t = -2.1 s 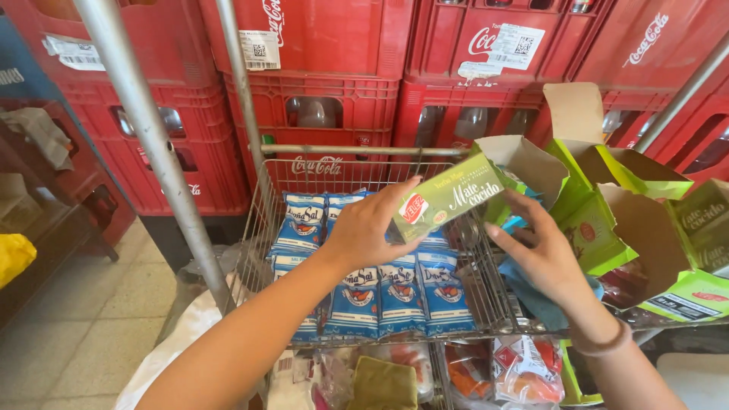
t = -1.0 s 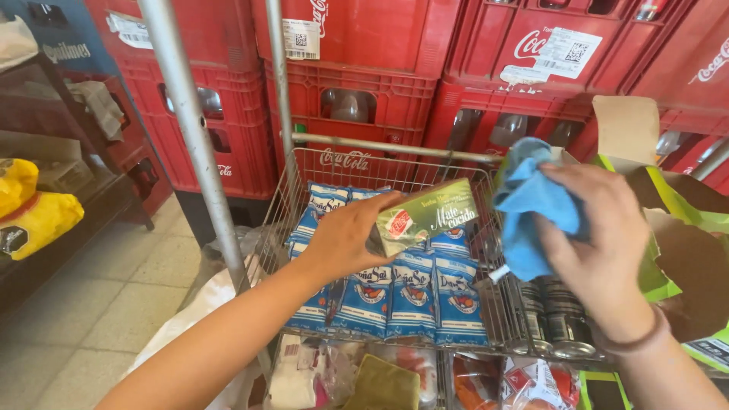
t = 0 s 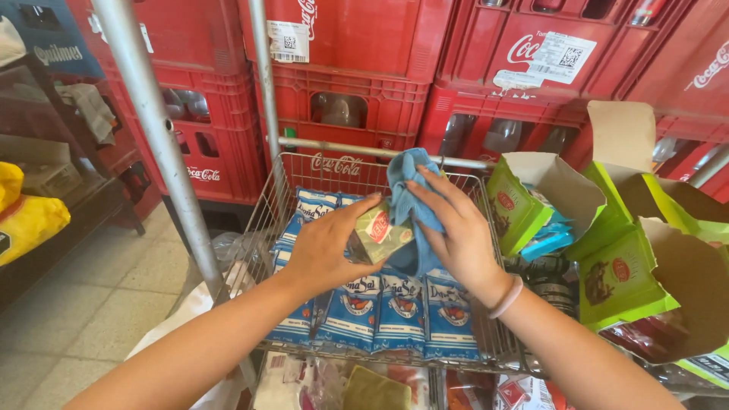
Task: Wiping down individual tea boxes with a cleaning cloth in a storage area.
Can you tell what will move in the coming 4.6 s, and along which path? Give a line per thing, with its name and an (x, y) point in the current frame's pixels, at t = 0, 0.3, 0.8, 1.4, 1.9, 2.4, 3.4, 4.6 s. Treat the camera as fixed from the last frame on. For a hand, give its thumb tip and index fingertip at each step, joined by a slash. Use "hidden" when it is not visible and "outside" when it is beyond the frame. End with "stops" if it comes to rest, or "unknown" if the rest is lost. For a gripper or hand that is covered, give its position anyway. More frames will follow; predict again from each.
green Mate Cocido tea box: (393, 228) (401, 222) (414, 204) (393, 219) (411, 216) (421, 215) (397, 218) (424, 206)
blue cleaning cloth: (415, 208) (439, 209) (395, 233) (438, 214) (457, 248) (457, 247) (429, 215) (385, 236)
left hand: (384, 259)/(377, 201) (385, 257)/(377, 196) (385, 257)/(361, 173) (379, 253)/(353, 171) (384, 256)/(389, 193) (407, 294)/(398, 194) (385, 256)/(373, 207) (380, 250)/(368, 214)
right hand: (414, 210)/(410, 182) (440, 193)/(440, 167) (408, 240)/(395, 227) (445, 196)/(438, 168) (463, 177)/(460, 180) (459, 179)/(463, 181) (423, 239)/(419, 219) (397, 252)/(364, 253)

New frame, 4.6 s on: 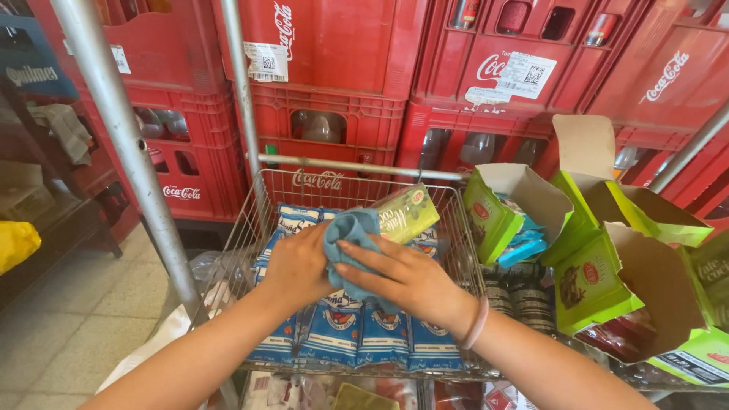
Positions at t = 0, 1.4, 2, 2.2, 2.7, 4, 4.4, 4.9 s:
green Mate Cocido tea box: (399, 219) (393, 222) (382, 206) (378, 213) (397, 211) (369, 233) (389, 221) (390, 218)
blue cleaning cloth: (355, 248) (421, 263) (429, 249) (437, 230) (368, 226) (386, 219) (428, 234) (424, 258)
left hand: (358, 263)/(344, 228) (371, 274)/(374, 217) (365, 250)/(338, 205) (361, 253)/(342, 213) (364, 264)/(343, 223) (369, 265)/(346, 221) (367, 264)/(348, 219) (352, 249)/(376, 228)
right hand: (372, 264)/(338, 267) (431, 195)/(442, 199) (452, 188)/(457, 189) (456, 190)/(469, 173) (372, 263)/(348, 232) (402, 242)/(368, 212) (448, 200)/(445, 182) (427, 176)/(416, 192)

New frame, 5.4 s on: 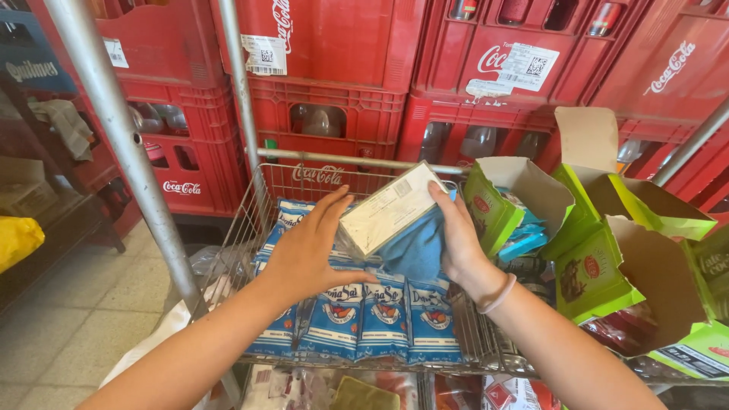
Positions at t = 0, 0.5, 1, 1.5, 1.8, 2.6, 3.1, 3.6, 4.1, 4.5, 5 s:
green Mate Cocido tea box: (391, 211) (380, 206) (395, 198) (382, 210) (391, 201) (384, 210) (383, 218) (364, 224) (356, 221) (349, 237) (358, 224)
blue cleaning cloth: (416, 247) (439, 223) (362, 223) (436, 223) (376, 221) (432, 238) (427, 246) (410, 222) (405, 216) (376, 228) (410, 213)
left hand: (377, 283)/(352, 197) (360, 253)/(342, 202) (364, 259)/(344, 212) (363, 259)/(344, 209) (363, 261)/(341, 209) (361, 259)/(348, 208) (369, 274)/(348, 206) (355, 266)/(354, 199) (358, 257)/(340, 201) (353, 258)/(350, 210) (353, 251)/(343, 201)
right hand: (424, 176)/(439, 183) (474, 182)/(482, 179) (368, 251)/(346, 235) (444, 186)/(441, 165) (378, 253)/(365, 236) (446, 178)/(437, 179) (410, 185)/(426, 185) (377, 229)/(400, 191) (396, 220)/(393, 197) (375, 255)/(356, 237) (401, 219)/(397, 195)

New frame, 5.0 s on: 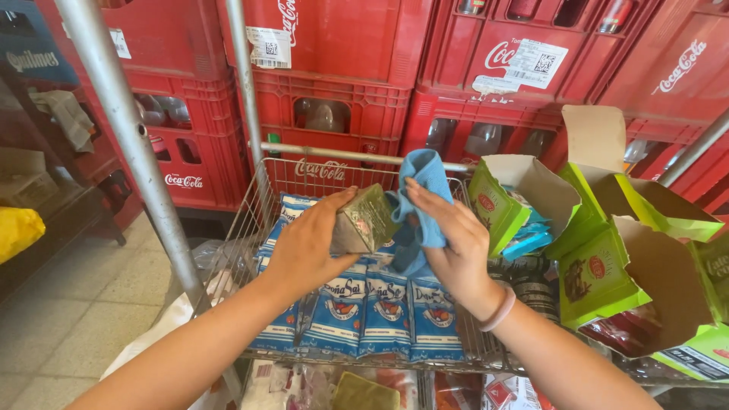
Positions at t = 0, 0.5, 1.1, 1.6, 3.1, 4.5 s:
green Mate Cocido tea box: (364, 221) (363, 223) (340, 227) (358, 203) (345, 237) (354, 206)
blue cleaning cloth: (419, 211) (406, 215) (396, 264) (412, 277) (374, 227) (423, 245)
left hand: (358, 248)/(350, 197) (359, 256)/(349, 199) (350, 249)/(314, 171) (367, 252)/(333, 163) (359, 258)/(351, 209) (366, 241)/(334, 189)
right hand: (410, 216)/(407, 192) (395, 215)/(389, 194) (363, 293)/(370, 221) (375, 236)/(377, 232) (376, 242)/(364, 210) (423, 194)/(423, 181)

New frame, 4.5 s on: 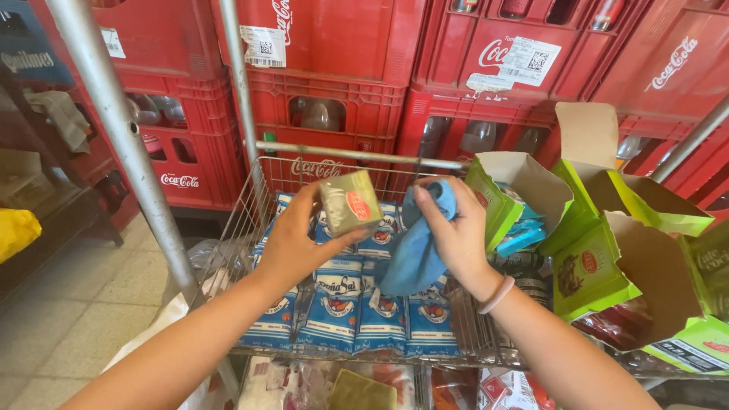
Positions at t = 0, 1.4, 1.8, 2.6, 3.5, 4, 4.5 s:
green Mate Cocido tea box: (350, 204) (361, 212) (368, 230) (375, 222) (323, 193) (314, 194) (310, 194)
blue cleaning cloth: (418, 243) (397, 289) (424, 262) (411, 270) (422, 256) (419, 258) (418, 260)
left hand: (362, 238)/(330, 187) (377, 242)/(344, 200) (369, 246)/(362, 213) (357, 254)/(360, 208) (302, 213)/(317, 181) (301, 205)/(306, 185) (308, 216)/(309, 178)
right hand: (418, 191)/(418, 179) (364, 238)/(383, 256) (393, 220)/(399, 191) (382, 207)/(387, 216) (413, 187)/(419, 182) (407, 191)/(414, 185) (403, 199)/(409, 190)

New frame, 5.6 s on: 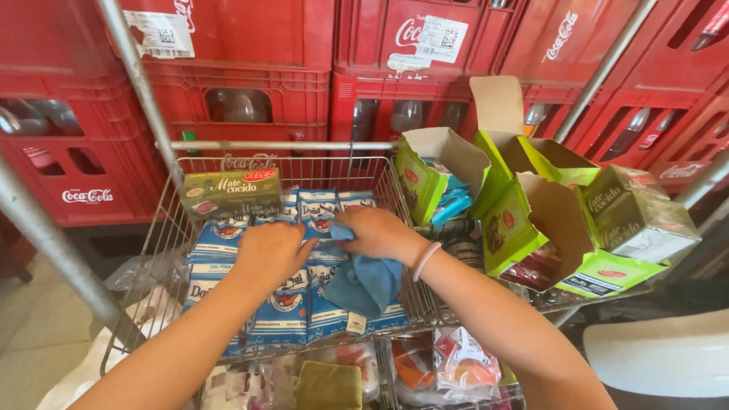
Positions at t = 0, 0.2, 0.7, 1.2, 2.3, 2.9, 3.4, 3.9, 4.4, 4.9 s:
blue cleaning cloth: (364, 279) (365, 282) (363, 280) (361, 270) (361, 270) (361, 270) (361, 270) (362, 292) (337, 198) (300, 222)
green Mate Cocido tea box: (616, 194) (616, 194) (616, 194) (616, 194) (597, 149) (334, 162) (295, 165) (297, 177) (282, 208) (267, 233)
left hand: (308, 243)/(294, 240) (314, 246)/(300, 244) (316, 253)/(300, 247) (322, 255)/(300, 257) (336, 247)/(318, 218) (297, 200)/(270, 170) (277, 183)/(227, 147) (287, 208)/(255, 161) (278, 242)/(247, 191) (300, 251)/(272, 210)
right hand: (340, 245)/(334, 225) (332, 268)/(339, 236) (330, 260)/(355, 233) (498, 166)/(522, 147) (629, 161)/(709, 117) (362, 143)/(366, 106) (327, 185)/(363, 158) (371, 296)/(331, 265) (332, 203)/(334, 174) (292, 240)/(279, 194)

